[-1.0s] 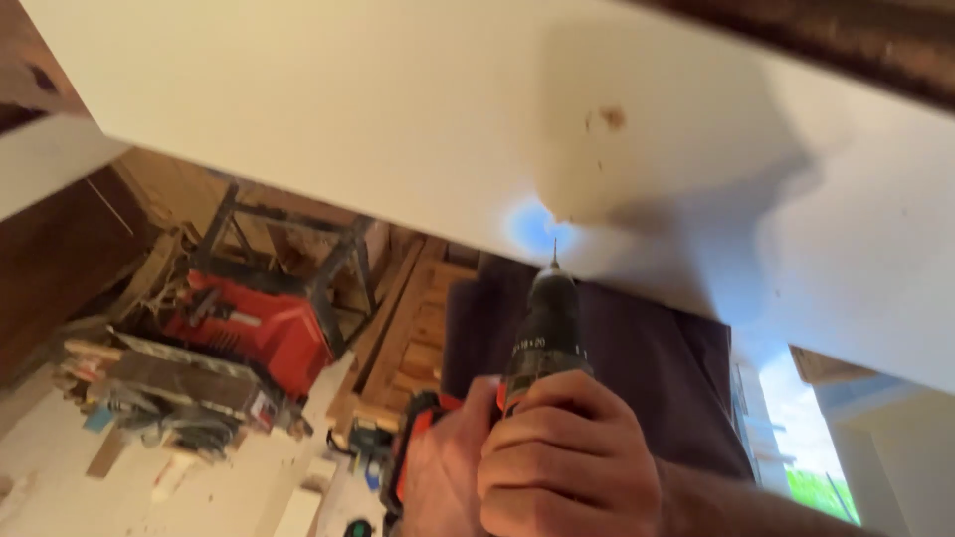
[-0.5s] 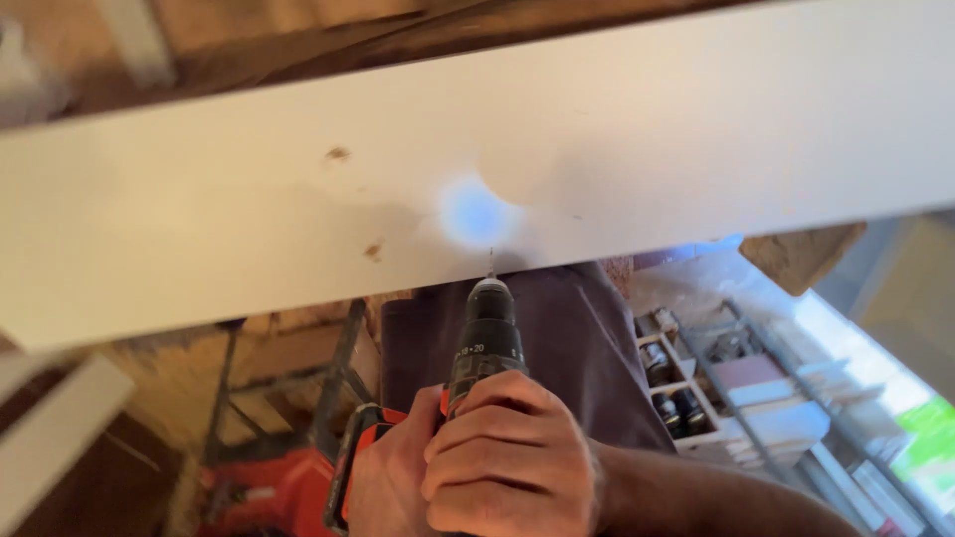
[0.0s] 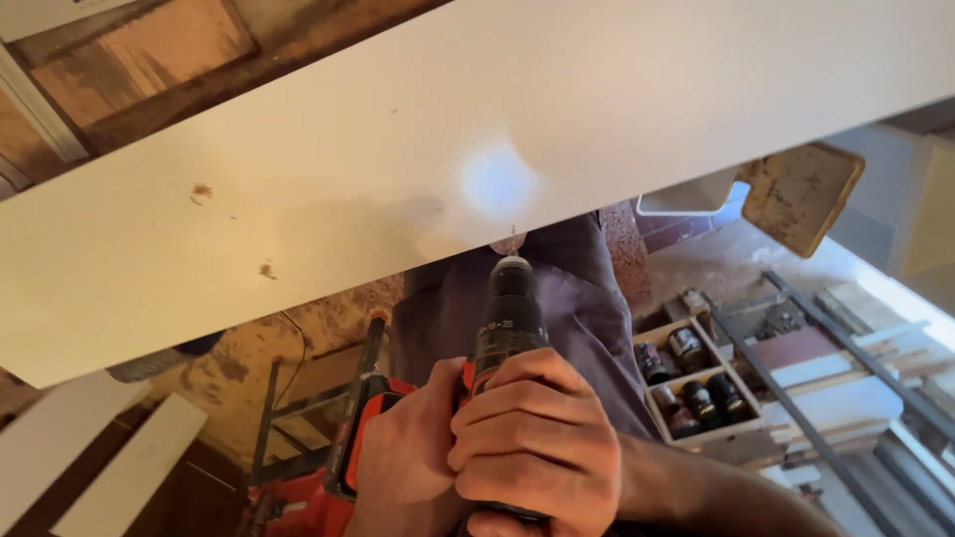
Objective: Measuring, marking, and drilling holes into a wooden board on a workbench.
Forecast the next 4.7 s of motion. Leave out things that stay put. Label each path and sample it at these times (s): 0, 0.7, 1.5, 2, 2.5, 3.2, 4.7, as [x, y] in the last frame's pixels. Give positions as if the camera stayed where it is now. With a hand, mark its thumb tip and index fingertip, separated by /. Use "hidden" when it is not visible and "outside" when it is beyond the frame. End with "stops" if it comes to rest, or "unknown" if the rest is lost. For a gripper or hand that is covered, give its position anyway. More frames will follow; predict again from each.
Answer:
red and black cordless drill: [507, 346] [733, 182] [726, 158] [728, 150] [723, 145] [722, 135] [757, 47]
left hand: [489, 412]/[478, 380] [709, 282]/[674, 258] [711, 259]/[678, 245] [711, 257]/[688, 258] [716, 252]/[684, 252] [714, 237]/[686, 242] [718, 178]/[694, 163]
right hand: [470, 521]/[457, 478] [846, 215]/[791, 236] [826, 175]/[785, 198] [831, 159]/[791, 184] [828, 152]/[784, 173] [819, 130]/[784, 155] outside/[841, 61]

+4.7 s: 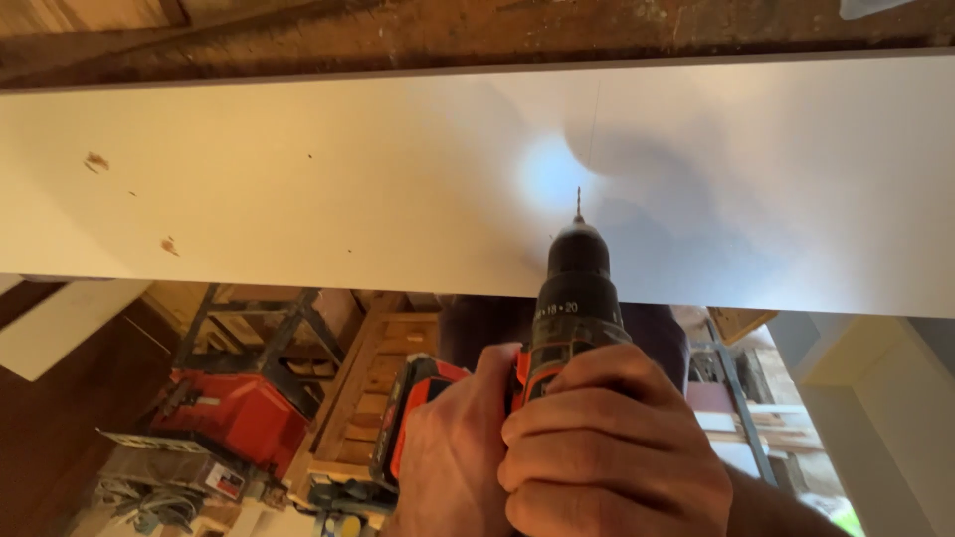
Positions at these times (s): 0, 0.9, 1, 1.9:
red and black cordless drill: [569, 340] [574, 253] [573, 251] [588, 225]
left hand: [530, 400]/[524, 368] [543, 352]/[531, 321] [543, 350]/[532, 319] [544, 344]/[533, 325]
right hand: [534, 512]/[516, 508] [528, 389]/[512, 383] [528, 386]/[516, 382] [591, 299]/[553, 323]

